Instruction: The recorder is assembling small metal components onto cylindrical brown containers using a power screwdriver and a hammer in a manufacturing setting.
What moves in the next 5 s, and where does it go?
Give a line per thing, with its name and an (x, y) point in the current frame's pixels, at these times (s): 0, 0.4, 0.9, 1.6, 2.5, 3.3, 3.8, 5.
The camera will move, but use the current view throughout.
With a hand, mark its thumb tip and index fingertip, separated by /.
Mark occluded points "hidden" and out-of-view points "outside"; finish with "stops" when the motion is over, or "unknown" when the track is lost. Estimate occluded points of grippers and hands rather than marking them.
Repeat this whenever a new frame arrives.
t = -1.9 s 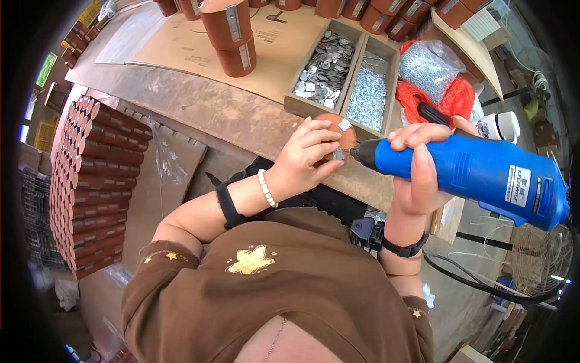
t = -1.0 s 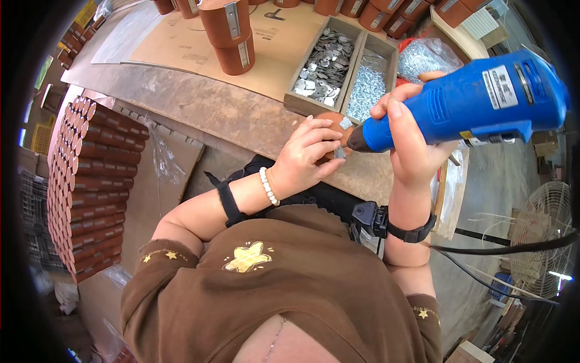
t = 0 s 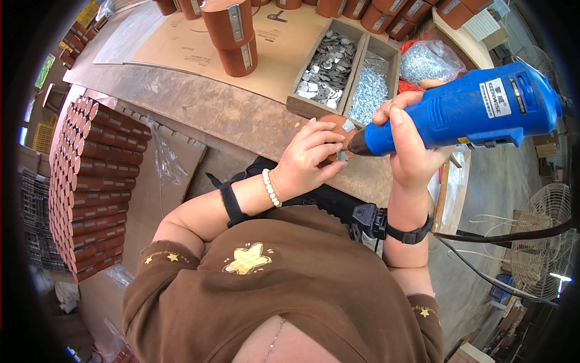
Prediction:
blue electric screwdriver: (458, 113) (460, 118) (467, 145) (416, 145) (408, 122) stops
brown cylinder with metal tabs: (334, 138) (335, 138) (336, 140) (336, 140) (339, 141) (322, 132) (315, 129) (343, 136)
red-handled manual screwdriver: hidden hidden (384, 149) (384, 149) hidden (387, 146) hidden (483, 144)
left hand: (340, 163)/(340, 147) (340, 163)/(338, 148) (339, 166)/(339, 144) (337, 167)/(335, 119) (346, 166)/(348, 117) (325, 156)/(337, 117) (317, 154)/(322, 117) (342, 156)/(336, 151)
right hand: (394, 108)/(421, 80) (403, 113)/(428, 80) (467, 127)/(475, 121) (406, 136)/(417, 134) (353, 134)/(352, 122) (384, 147)/(388, 136) (378, 151)/(388, 138) (475, 130)/(477, 129)

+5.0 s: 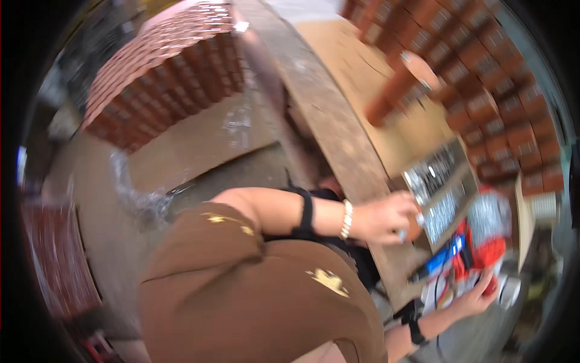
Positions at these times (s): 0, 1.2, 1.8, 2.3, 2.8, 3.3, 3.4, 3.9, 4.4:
red-handled manual screwdriver: (489, 286) (443, 246) (444, 241) (440, 253) (439, 235) (443, 236) (441, 242) (444, 234) (448, 233)
right hand: (490, 274)/(491, 274) (465, 239)/(453, 247) (465, 231)/(452, 237) (426, 241)/(433, 250) (461, 230)/(454, 240) (452, 234)/(450, 239) (454, 238)/(450, 245) (461, 240)/(457, 245) (459, 219)/(462, 218)

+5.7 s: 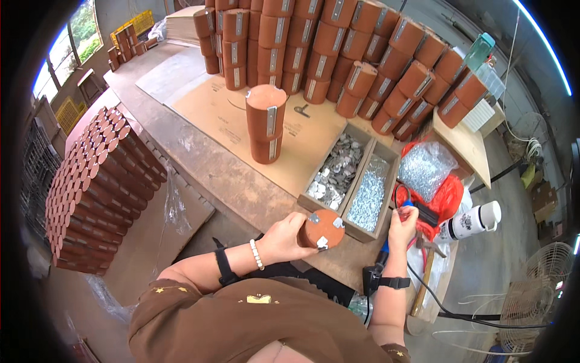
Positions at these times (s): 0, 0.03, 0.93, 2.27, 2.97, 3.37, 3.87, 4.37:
blue electric screwdriver: (384, 251) (384, 251) (396, 229) (395, 236) (395, 231) (396, 230) (459, 243) (472, 278)
brown cylinder with metal tabs: (322, 230) (322, 229) (363, 52) (343, 37) hidden hidden hidden hidden
brown cylinder with metal strips: (266, 112) (266, 112) (266, 112) hidden (322, 168) (354, 241) (356, 246) (356, 246)
left hand: (314, 249)/(306, 222) (314, 249)/(307, 221) (372, 60)/(349, 46) (343, 96)/(338, 41) (309, 197)/(305, 117) (341, 262)/(361, 215) (359, 210)/(365, 201) (356, 205)/(355, 205)
right hand: (396, 209)/(405, 211) (395, 209)/(403, 211) (385, 229)/(388, 225) (394, 240)/(409, 233) (384, 246)/(395, 243) (382, 241)/(407, 229) (439, 248)/(463, 224) (467, 277)/(494, 245)

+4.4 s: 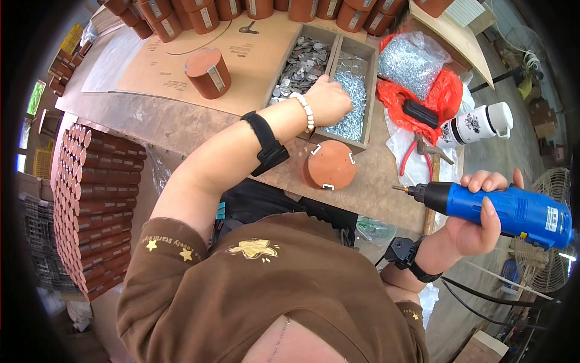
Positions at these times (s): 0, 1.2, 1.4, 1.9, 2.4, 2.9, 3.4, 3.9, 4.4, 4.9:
blue electric screwdriver: (494, 209) (470, 211) (465, 211) (462, 213) (462, 225) (462, 224) (460, 225) (465, 212) (469, 216) (467, 220)
small silver screw: hidden (341, 171) (339, 175) (341, 170) (345, 170) (339, 177) (344, 182) (344, 168) (345, 172) (346, 176)
left hand: (337, 115)/(336, 115) (341, 178)/(340, 174) (341, 180)/(341, 176) (341, 177)/(345, 176) (339, 175)/(341, 171) (334, 182)/(336, 179) (338, 186)/(339, 184) (286, 102)/(286, 92) (295, 98)/(292, 93) (295, 102)/(300, 93)

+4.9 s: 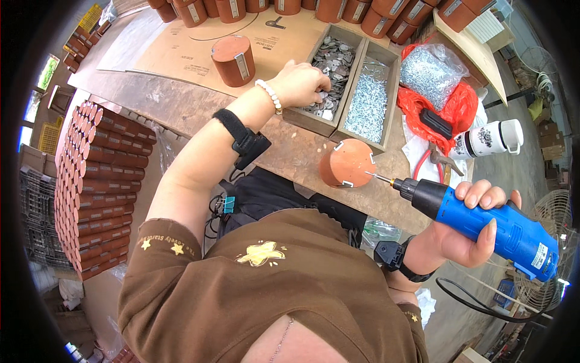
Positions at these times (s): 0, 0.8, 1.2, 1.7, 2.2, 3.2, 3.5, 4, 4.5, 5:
blue electric screwdriver: (480, 222) (480, 228) (475, 228) (471, 223) (466, 221) (463, 222) (469, 208) (472, 177) (472, 174) (467, 183)
small silver screw: (369, 173) (373, 176) (371, 178) (357, 180) (356, 177) hidden hidden hidden hidden hidden
small flat metal tab: (323, 94) (333, 110) (352, 181) stops
left hand: (317, 99)/(323, 91) (344, 116)/(346, 112) (339, 186)/(349, 181) (340, 187)/(351, 171) stops
right hand: (493, 232)/(520, 189) (494, 240)/(522, 196) (489, 235)/(516, 194) (461, 217)/(498, 178) (443, 205)/(491, 172) (418, 200)/(475, 166) (405, 181)/(463, 153) (404, 160)/(445, 125) (398, 160)/(443, 125) (403, 166)/(446, 131)

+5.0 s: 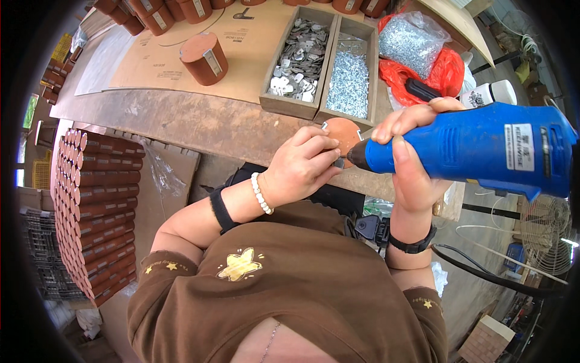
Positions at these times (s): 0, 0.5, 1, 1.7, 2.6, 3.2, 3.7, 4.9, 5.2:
blue electric screwdriver: (467, 150) (466, 144) (476, 164) (488, 186) (484, 186) (481, 187) (482, 199) (481, 196) (487, 206)
small flat metal tab: (338, 163) (338, 164) (337, 161) (327, 154) (327, 154) (327, 154) hidden hidden hidden
small silver screw: hidden hidden hidden hidden (355, 129) (352, 137) (360, 147) (366, 146) (365, 153)
left hand: (333, 171)/(338, 154) (332, 172)/(338, 154) (340, 167)/(347, 114) (341, 97)/(344, 92) (350, 129)/(344, 119) (352, 151)/(355, 136) (360, 159)/(360, 147) (362, 147)/(361, 144) (359, 159)/(361, 154)
right hand: (393, 138)/(435, 95) (400, 137)/(438, 85) (437, 158)/(474, 97) (492, 181)/(517, 137) (505, 192)/(528, 146) (498, 194)/(522, 143) (495, 214)/(530, 160) (501, 208)/(526, 161) (497, 227)/(534, 168)

